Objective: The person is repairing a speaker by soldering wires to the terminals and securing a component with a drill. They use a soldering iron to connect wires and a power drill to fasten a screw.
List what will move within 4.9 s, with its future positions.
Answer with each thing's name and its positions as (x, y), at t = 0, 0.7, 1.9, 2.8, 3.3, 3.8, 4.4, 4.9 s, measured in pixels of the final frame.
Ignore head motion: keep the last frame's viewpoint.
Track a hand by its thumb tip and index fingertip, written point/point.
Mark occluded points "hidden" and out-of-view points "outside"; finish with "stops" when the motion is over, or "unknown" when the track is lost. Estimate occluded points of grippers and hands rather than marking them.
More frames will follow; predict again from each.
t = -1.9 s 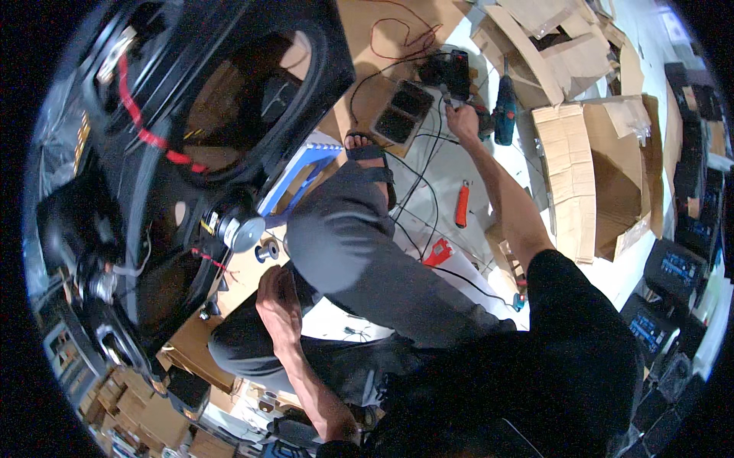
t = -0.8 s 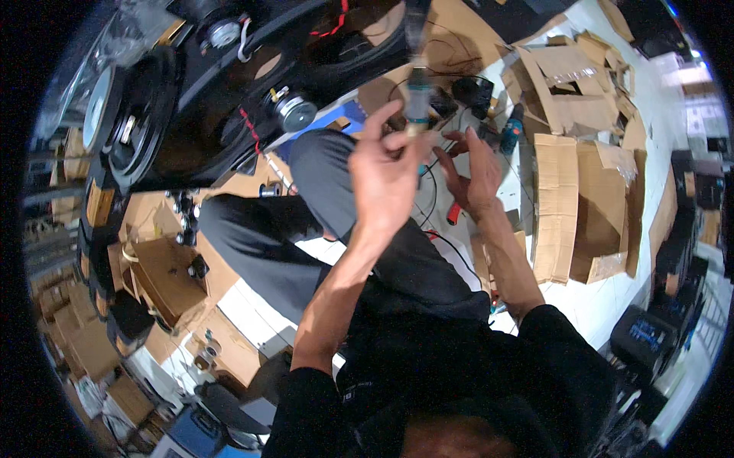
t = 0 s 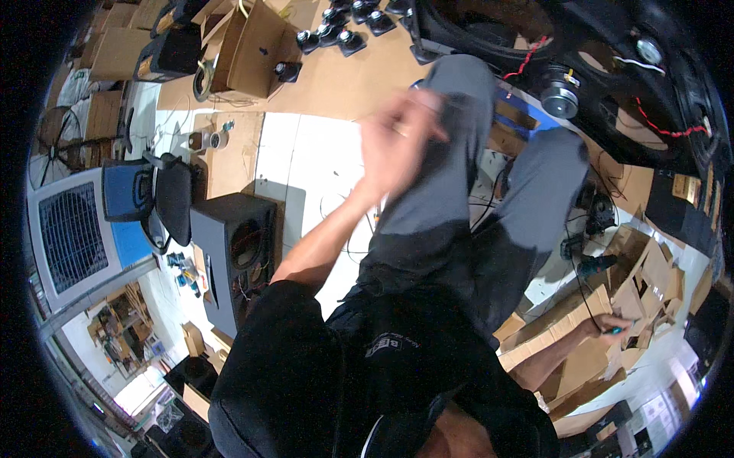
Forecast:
teal soldering iron: (616, 330) (606, 361) (606, 422) (663, 248) (663, 205) (615, 183) (598, 148) (586, 184)
silver solder wire: (401, 131) (365, 127) (230, 118) (325, 79) (540, 59) (527, 74) (524, 69) (530, 69)
left hand: (430, 103)/(438, 105) (352, 129)/(357, 131) (216, 117)/(221, 113) (433, 70)/(445, 57) (529, 78)/(552, 53) (515, 78)/(515, 68) (536, 80)/(524, 82) (535, 73)/(523, 73)
right hand: (628, 318)/(630, 317) (618, 354)/(614, 361) (619, 417)/(617, 426) (659, 268)/(668, 252) (663, 236)/(666, 213) (605, 201)/(615, 199) (607, 166)/(604, 169) (567, 206)/(596, 197)

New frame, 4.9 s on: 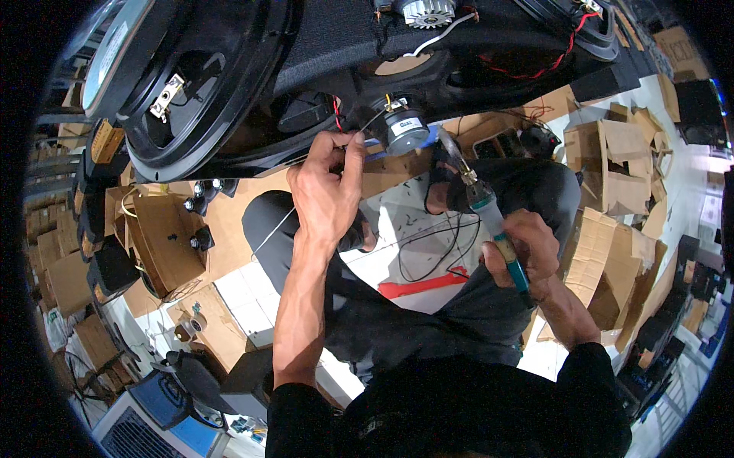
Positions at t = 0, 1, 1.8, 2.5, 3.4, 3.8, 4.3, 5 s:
teal soldering iron: (489, 212) (484, 155) (590, 202) (501, 156) (485, 144) (477, 146) (473, 146) (470, 147)
silver solder wire: (353, 137) (359, 131) (352, 130) (359, 138) (368, 134) stops
left hand: (359, 141)/(351, 145) (363, 137)/(357, 140) (355, 136)/(346, 141) (365, 139)/(354, 143) (373, 139)/(365, 142) (373, 140)/(366, 143) (371, 141)/(362, 142) (375, 140)/(368, 141)
right hand: (483, 245)/(505, 223) (494, 182)/(505, 167) (554, 237)/(597, 214) (502, 150)/(499, 143) (488, 136)/(487, 143) (475, 137)/(477, 145) (469, 140)/(473, 143) (465, 145)/(470, 142)

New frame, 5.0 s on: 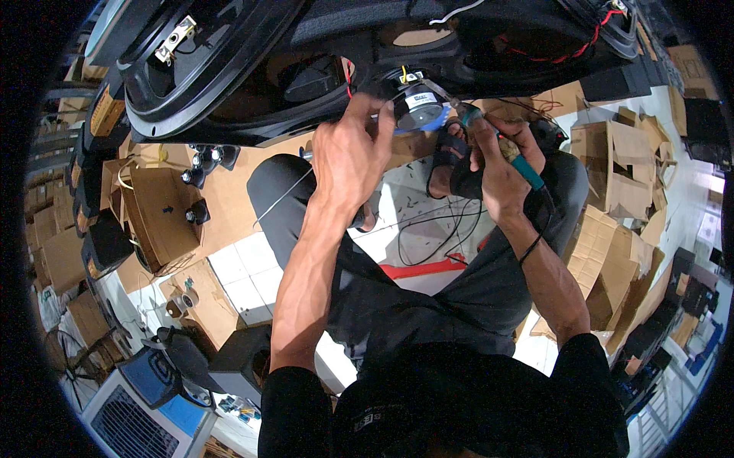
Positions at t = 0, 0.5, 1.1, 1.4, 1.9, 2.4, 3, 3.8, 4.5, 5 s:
silver solder wire: (383, 104) (385, 104) (381, 98) (381, 98) (384, 100) (389, 101) (393, 98) (374, 94) (358, 107) (366, 112)
left hand: (388, 111)/(380, 112) (389, 109)/(381, 111) (384, 106)/(376, 108) (383, 106)/(374, 109) (385, 108)/(378, 108) (392, 107)/(382, 107) (394, 106)/(386, 107) (376, 101)/(369, 103) (362, 119)/(354, 107) (372, 122)/(363, 123)
right hand: (478, 124)/(484, 123) (481, 125)/(484, 120) (475, 127)/(484, 126) (472, 128)/(482, 125) (470, 130)/(480, 127) (468, 131)/(479, 124) (472, 128)/(481, 124) (472, 128)/(482, 123) (477, 133)/(484, 128) (464, 133)/(469, 129)

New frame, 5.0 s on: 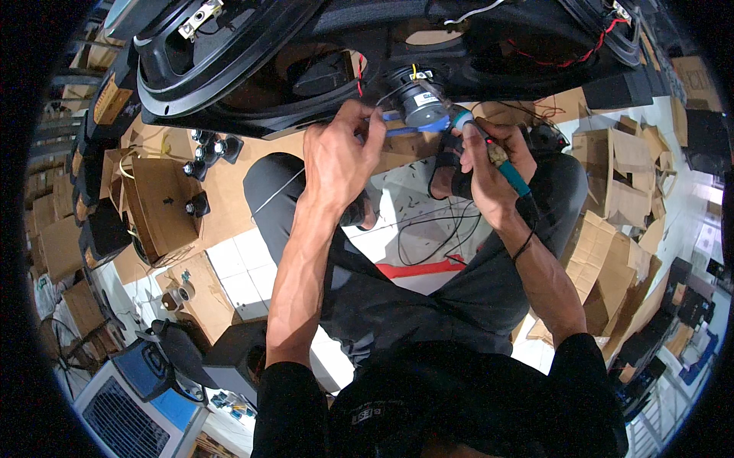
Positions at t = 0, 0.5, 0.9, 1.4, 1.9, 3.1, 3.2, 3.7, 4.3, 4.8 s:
teal soldering iron: (475, 131) (473, 128) (471, 128) (473, 128) (472, 129) (472, 128) (472, 128) (481, 128) (486, 134) (494, 147)
silver solder wire: (374, 108) (378, 106) (380, 109) (384, 107) (386, 104) (374, 99) (373, 98) (367, 99) (360, 96) (362, 104)
left hand: (380, 117)/(370, 119) (382, 117)/(373, 116) (383, 118)/(374, 117) (385, 118)/(376, 115) (391, 111)/(379, 112) (379, 109)/(369, 110) (378, 108)/(368, 110) (372, 109)/(365, 113) (362, 106)/(352, 110) (365, 113)/(356, 112)
right hand: (469, 132)/(474, 128) (467, 130)/(473, 125) (466, 130)/(475, 128) (465, 131)/(476, 126) (461, 132)/(477, 125) (461, 133)/(473, 128) (465, 134)/(473, 128) (474, 133)/(487, 128) (473, 137)/(490, 132) (482, 156)/(500, 142)

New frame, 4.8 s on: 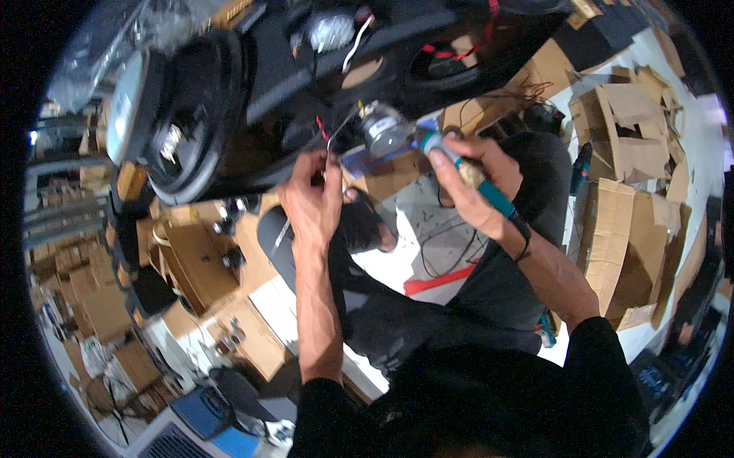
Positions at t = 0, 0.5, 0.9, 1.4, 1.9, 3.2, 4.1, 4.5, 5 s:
teal soldering iron: (445, 153) (543, 156) (480, 117) (474, 112) (471, 110) (471, 126) (461, 126) stops
silver solder wire: (328, 151) (290, 144) (328, 111) (343, 96) (345, 96) (349, 96) (353, 94) stops
left hand: (332, 158)/(327, 159) (302, 174)/(292, 156) (335, 134)/(325, 120) (351, 117)/(343, 109) (353, 117)/(347, 110) (353, 118)/(345, 107) (360, 116)/(351, 106) stops
right hand: (436, 166)/(449, 147) (529, 166)/(553, 147) (475, 130)/(487, 109) (478, 128)/(482, 105) (473, 128)/(479, 104) (457, 145)/(473, 125) (454, 141)/(479, 121) (449, 146)/(475, 122) (448, 145)/(476, 123)

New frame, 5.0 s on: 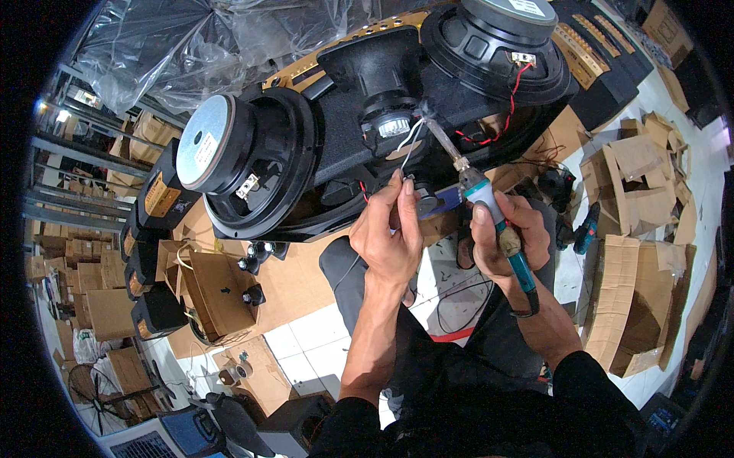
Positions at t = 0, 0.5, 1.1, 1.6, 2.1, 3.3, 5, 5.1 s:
silver solder wire: (401, 167) (400, 168) (400, 167) (401, 166) (399, 166) (401, 163) (387, 171) (387, 172)
left hand: (405, 186)/(399, 177) (403, 187)/(397, 176) (405, 186)/(398, 174) (406, 184)/(398, 172) (405, 184)/(397, 172) (406, 181)/(398, 169) (392, 190)/(384, 177) (390, 190)/(382, 178)

